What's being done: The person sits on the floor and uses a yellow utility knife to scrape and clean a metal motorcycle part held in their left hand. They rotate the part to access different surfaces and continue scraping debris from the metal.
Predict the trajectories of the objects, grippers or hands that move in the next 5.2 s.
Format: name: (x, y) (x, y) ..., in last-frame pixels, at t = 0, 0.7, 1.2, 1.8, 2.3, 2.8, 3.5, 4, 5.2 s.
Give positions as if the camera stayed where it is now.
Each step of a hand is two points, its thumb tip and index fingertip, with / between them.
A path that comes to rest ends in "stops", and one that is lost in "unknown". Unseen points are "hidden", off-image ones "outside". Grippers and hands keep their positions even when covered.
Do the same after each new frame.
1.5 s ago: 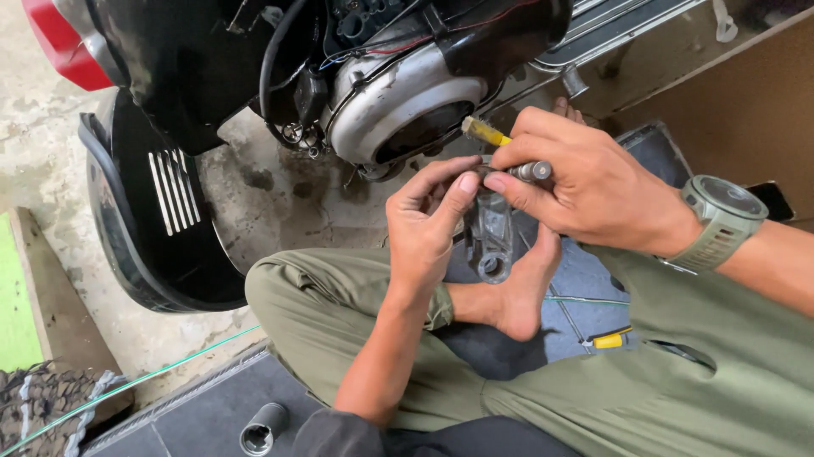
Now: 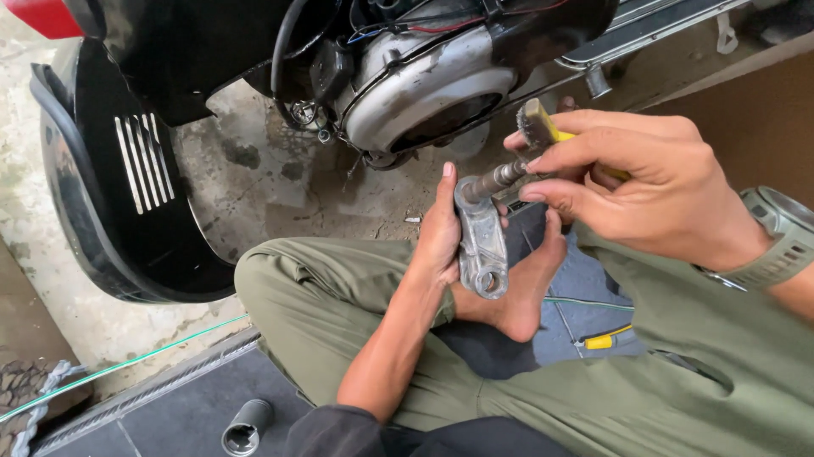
metal suspension arm with axle shaft: (480, 226) (483, 235) (479, 237) (510, 203) (513, 213) (505, 219) (501, 222) (505, 232) (510, 235)
yellow-handled wire brush: (567, 138) (552, 154) (537, 160) (581, 123) (568, 137) (564, 138) (541, 137) (538, 124) (529, 129)
left hand: (448, 165)/(495, 198) (452, 171)/(506, 203) (451, 172)/(496, 200) (489, 121)/(523, 152) (493, 128)/(547, 158) (479, 146)/(518, 162) (470, 150)/(528, 171) (473, 152)/(526, 187) (473, 159)/(523, 189)
right hand: (530, 191)/(537, 170) (519, 222)/(511, 180) (519, 228)/(498, 181) (559, 210)/(544, 155) (534, 201)/(515, 164) (582, 181)/(512, 161) (538, 186)/(515, 163) (534, 178)/(514, 155) (557, 156)/(537, 154)

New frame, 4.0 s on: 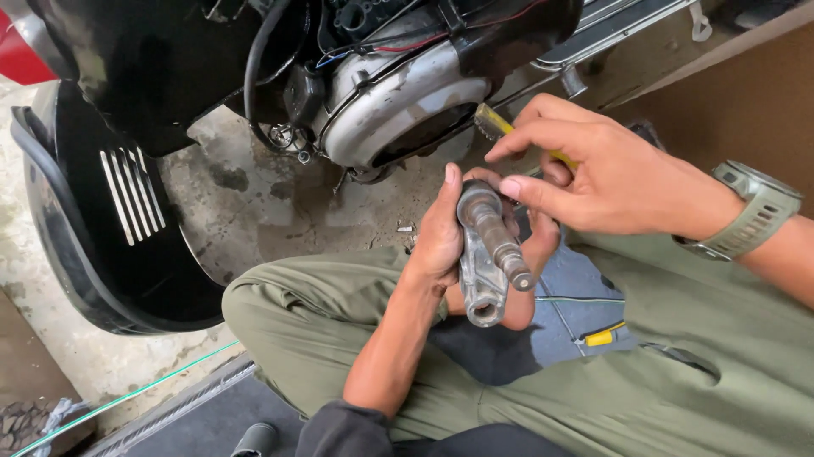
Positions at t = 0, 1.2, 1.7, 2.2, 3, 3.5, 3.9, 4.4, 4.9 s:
metal suspension arm with axle shaft: (490, 241) (495, 244) (493, 236) (489, 224) (492, 219) (503, 222) (502, 223) (506, 228) (507, 228)
yellow-handled wire brush: (511, 132) (502, 138) (537, 156) (534, 158) (505, 179) (503, 190) (508, 188) (504, 197) (499, 201)
left hand: (450, 164)/(507, 194) (451, 170)/(504, 196) (470, 224)/(486, 195) (464, 223)/(480, 163) (481, 218)/(484, 169) (494, 221)/(496, 174) (489, 222)/(495, 175) (493, 228)/(499, 179) (491, 228)/(500, 180)
right hand: (512, 186)/(491, 164) (532, 164)/(512, 163) (499, 194)/(502, 148) (494, 196)/(499, 152) (526, 170)/(512, 174) (541, 176)/(517, 184) (551, 169)/(523, 181) (544, 181)/(521, 190) (537, 186)/(516, 197)

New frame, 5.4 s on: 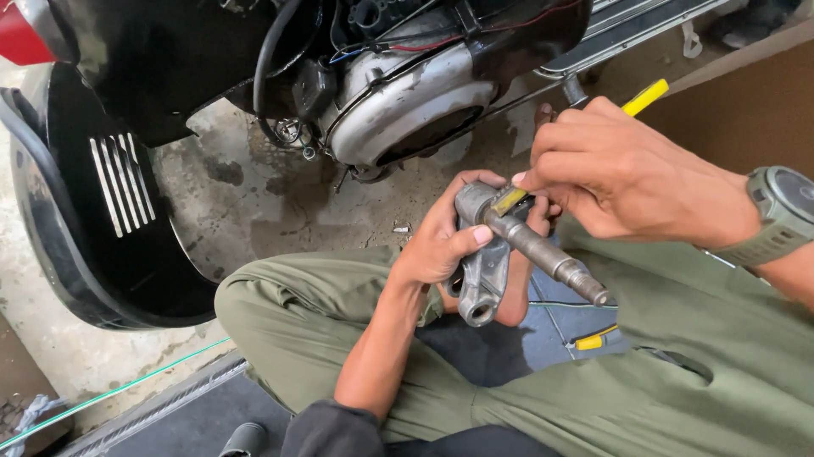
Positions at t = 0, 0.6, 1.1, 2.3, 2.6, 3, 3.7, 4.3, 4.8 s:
metal suspension arm with axle shaft: (506, 231) (507, 234) (512, 239) (498, 237) (511, 238) (490, 235) (500, 234) (495, 231) (482, 231)
yellow-handled wire brush: (514, 198) (512, 204) (507, 211) (500, 205) (496, 218) (551, 164) (541, 174) (552, 196) (509, 202)
left hand: (489, 229)/(498, 184) (491, 233)/(500, 186) (495, 238)/(504, 191) (481, 235)/(489, 184) (493, 236)/(499, 185) (475, 238)/(490, 183) (484, 234)/(495, 182) (480, 227)/(487, 181) (467, 229)/(471, 178)
right hand: (550, 183)/(527, 191) (551, 189)/(532, 198) (549, 194)/(531, 206) (532, 196)/(529, 201) (537, 203)/(524, 210) (545, 182)/(540, 163) (513, 211)/(513, 171) (522, 208)/(525, 206) (531, 212)/(536, 209)

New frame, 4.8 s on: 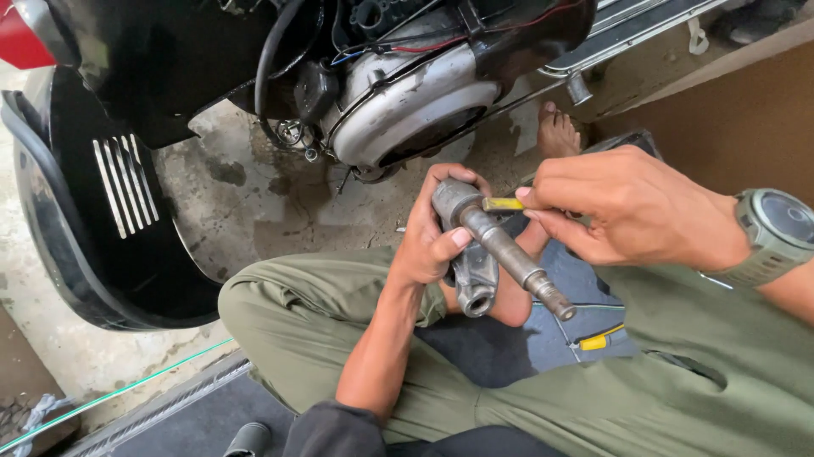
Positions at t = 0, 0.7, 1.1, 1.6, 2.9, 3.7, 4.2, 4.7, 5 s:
metal suspension arm with axle shaft: (485, 234) (472, 239) (473, 237) (443, 240) (461, 237) (456, 246) (443, 242) (434, 233) (453, 239)
yellow-handled wire brush: (511, 204) (498, 208) (484, 204) (551, 196) (479, 209) (473, 213) (465, 212) (465, 214) (472, 211)
left hand: (469, 232)/(473, 180) (459, 233)/(469, 182) (457, 231)/(468, 180) (432, 233)/(451, 181) (449, 230)/(463, 183) (439, 237)/(449, 182) (427, 237)/(433, 182) (420, 226)/(426, 176) (435, 233)/(442, 180)
right hand: (534, 215)/(539, 211) (519, 218)/(546, 218) (510, 216)/(529, 214) (525, 192)/(540, 186) (497, 218)/(535, 233) (501, 227)/(520, 237) (495, 229)/(512, 229) (496, 226)/(520, 233) (498, 228)/(530, 233)

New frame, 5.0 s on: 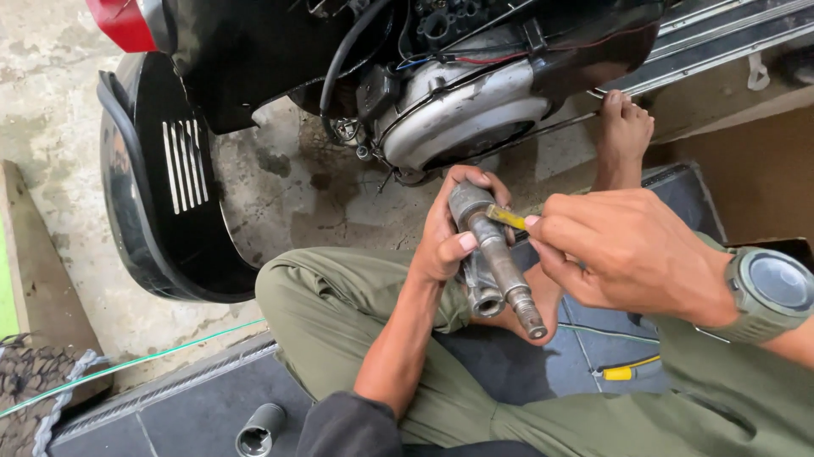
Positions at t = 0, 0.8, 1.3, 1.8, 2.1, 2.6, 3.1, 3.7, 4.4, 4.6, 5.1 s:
metal suspension arm with axle shaft: (491, 245) (510, 256) (510, 251) (515, 247) (519, 249) (516, 247) (500, 243) (519, 246) (525, 238) stops
yellow-handled wire brush: (514, 220) (522, 226) (523, 224) (530, 224) (534, 224) (534, 223) (526, 219) (531, 215) (538, 213) (540, 212) (548, 216)
left hand: (475, 237)/(485, 188) (494, 248)/(504, 197) (491, 244)/(501, 196) (500, 242)/(510, 196) (506, 242)/(515, 197) (501, 239)/(511, 198) (488, 235)/(498, 191) (504, 238)/(513, 192) (512, 243)/(509, 190) (513, 242)/(508, 190) (517, 251)/(508, 196)
right hand: (538, 239)/(570, 247) (547, 245)/(575, 251) (552, 241)/(587, 251) (562, 246)/(581, 249) (563, 247)/(587, 250) (566, 243)/(581, 246) (556, 233)/(586, 247) (566, 229)/(591, 239) (569, 203)/(573, 225) (573, 199)/(584, 234) (587, 197)/(594, 224)

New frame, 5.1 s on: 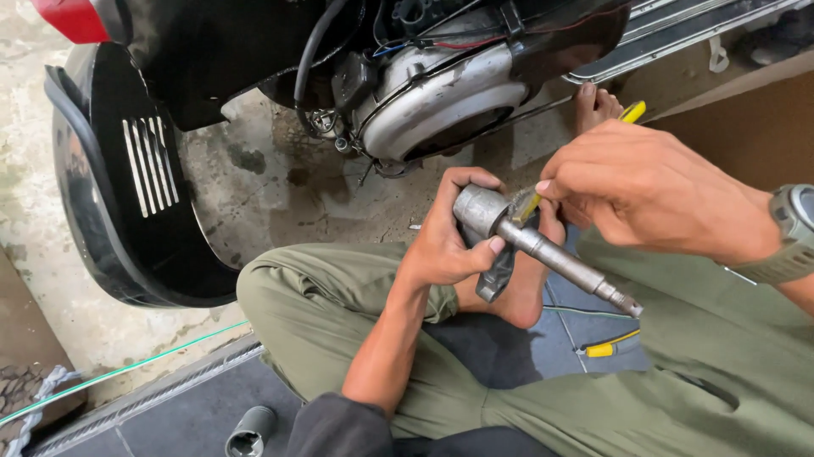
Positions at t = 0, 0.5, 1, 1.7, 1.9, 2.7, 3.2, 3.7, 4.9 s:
metal suspension arm with axle shaft: (510, 231) (496, 226) (489, 222) (494, 225) (494, 224) (495, 222) (497, 228) (492, 224) (482, 220)
yellow-handled wire brush: (532, 203) (520, 214) (522, 215) (517, 230) (523, 224) (525, 207) (524, 219) (583, 138) (560, 142)
left hand: (502, 240)/(491, 185) (498, 241)/(486, 186) (500, 242)/(485, 187) (500, 251)/(498, 192) (497, 251)/(496, 192) (499, 248)/(493, 190) (500, 253)/(497, 194) (493, 257)/(500, 191) (499, 255)/(498, 193)
right hand: (569, 183)/(577, 209) (567, 190)/(561, 224) (579, 188)/(559, 222) (580, 203)/(549, 214) (560, 202)/(558, 217) (582, 192)/(564, 212) (563, 198)/(565, 215) (549, 222)/(557, 230) (526, 216)/(530, 236)

